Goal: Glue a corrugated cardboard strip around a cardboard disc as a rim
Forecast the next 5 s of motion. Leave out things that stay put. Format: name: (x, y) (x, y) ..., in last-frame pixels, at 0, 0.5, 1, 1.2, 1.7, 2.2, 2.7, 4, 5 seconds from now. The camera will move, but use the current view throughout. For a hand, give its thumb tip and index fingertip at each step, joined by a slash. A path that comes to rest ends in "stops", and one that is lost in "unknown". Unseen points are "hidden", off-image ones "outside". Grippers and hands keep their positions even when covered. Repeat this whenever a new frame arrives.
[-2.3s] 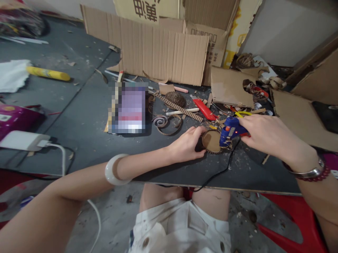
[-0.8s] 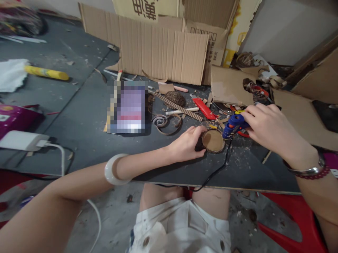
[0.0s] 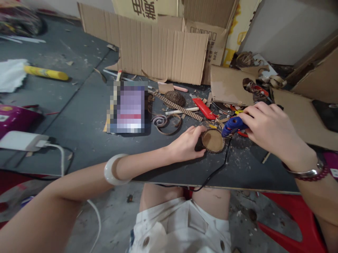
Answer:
blue hot glue gun: (236, 124) (240, 120) (235, 122) (231, 122) (227, 123) (226, 126) (229, 122) (228, 131) (236, 124)
left hand: (204, 149)/(207, 134) (204, 150)/(207, 134) (203, 149)/(207, 134) (204, 149)/(207, 134) (204, 150)/(207, 131) (204, 150)/(208, 127) (204, 150)/(208, 130) stops
right hand: (248, 124)/(239, 119) (251, 124)/(247, 120) (246, 123)/(238, 117) (242, 119)/(233, 115) (234, 123)/(229, 117) (231, 128)/(228, 122) (239, 124)/(237, 117) (234, 138)/(231, 131) (249, 128)/(245, 122)

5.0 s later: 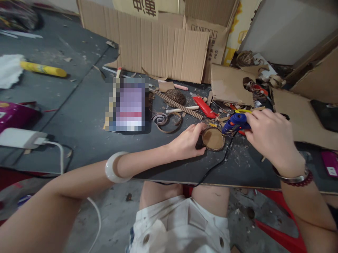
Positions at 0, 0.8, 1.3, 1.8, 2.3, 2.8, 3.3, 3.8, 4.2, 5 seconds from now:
blue hot glue gun: (236, 123) (238, 133) (239, 128) (233, 124) (231, 127) (226, 129) (234, 124) (239, 132) (239, 122) (237, 124)
right hand: (249, 126)/(245, 120) (251, 138)/(247, 133) (251, 132)/(246, 124) (242, 127)/(240, 120) (237, 131)/(236, 123) (231, 133)/(230, 126) (243, 129)/(241, 121) (252, 140)/(250, 136) (246, 128)/(245, 120) (246, 131)/(246, 122)

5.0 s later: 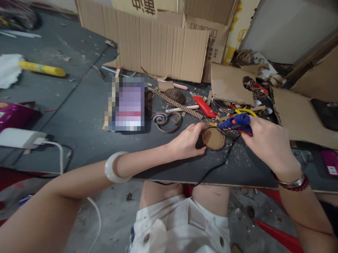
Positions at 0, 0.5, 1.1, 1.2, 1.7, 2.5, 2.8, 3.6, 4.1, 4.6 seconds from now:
blue hot glue gun: (237, 124) (239, 125) (242, 125) (241, 124) (240, 123) (229, 129) (232, 125) (228, 129) (232, 125) (231, 125)
right hand: (246, 130)/(246, 121) (250, 132)/(249, 127) (251, 132)/(252, 128) (251, 131)/(251, 125) (250, 131)/(249, 123) (233, 134)/(233, 128) (238, 131)/(238, 124) (234, 135)/(233, 129) (238, 133)/(238, 126) (238, 133)/(238, 126)

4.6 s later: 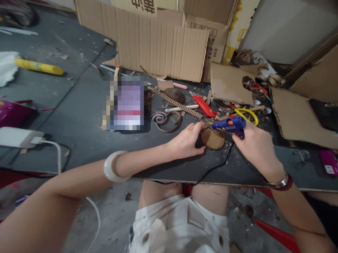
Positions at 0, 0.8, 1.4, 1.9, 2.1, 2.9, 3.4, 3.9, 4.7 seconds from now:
blue hot glue gun: (231, 125) (227, 130) (234, 123) (234, 132) (231, 132) (230, 132) (231, 132) (237, 131) (232, 124)
right hand: (237, 133)/(237, 126) (231, 136)/(231, 129) (244, 131)/(244, 125) (244, 139)/(244, 135) (239, 138)/(238, 135) (234, 140)/(235, 138) (236, 140)/(237, 138) (249, 137)/(247, 133) (241, 129)/(239, 120)

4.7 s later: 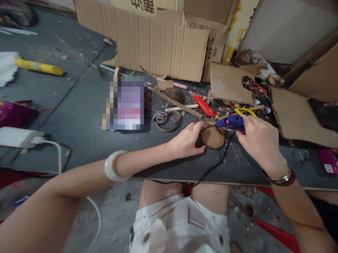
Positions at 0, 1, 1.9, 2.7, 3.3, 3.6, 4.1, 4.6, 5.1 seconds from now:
blue hot glue gun: (232, 123) (282, 127) (277, 132) (279, 133) stops
left hand: (203, 146)/(207, 130) (204, 146)/(207, 130) (203, 146)/(207, 129) (202, 147)/(206, 130) (200, 146)/(207, 130) (200, 146)/(206, 129) (201, 148)/(207, 127) (202, 150)/(209, 124) (204, 146)/(210, 121)
right hand: (241, 128)/(239, 119) (274, 134)/(279, 136) (269, 138)/(281, 140) (213, 147)/(214, 119) (212, 155)/(208, 124) (211, 153)/(208, 124) (211, 151)/(209, 124) (211, 151)/(209, 123) (210, 149)/(212, 121)

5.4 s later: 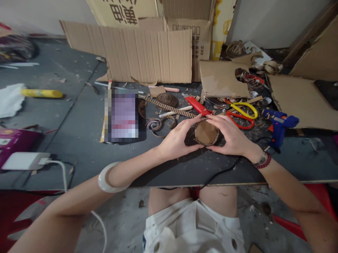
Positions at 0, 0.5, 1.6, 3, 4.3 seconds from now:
left hand: (202, 146)/(203, 120) (199, 143)/(205, 119) (199, 140)/(203, 121) (200, 135)/(195, 118) (195, 127)/(197, 118)
right hand: (210, 146)/(206, 120) (216, 142)/(205, 121) (217, 140)/(203, 124) (205, 144)/(212, 112) (205, 147)/(212, 111)

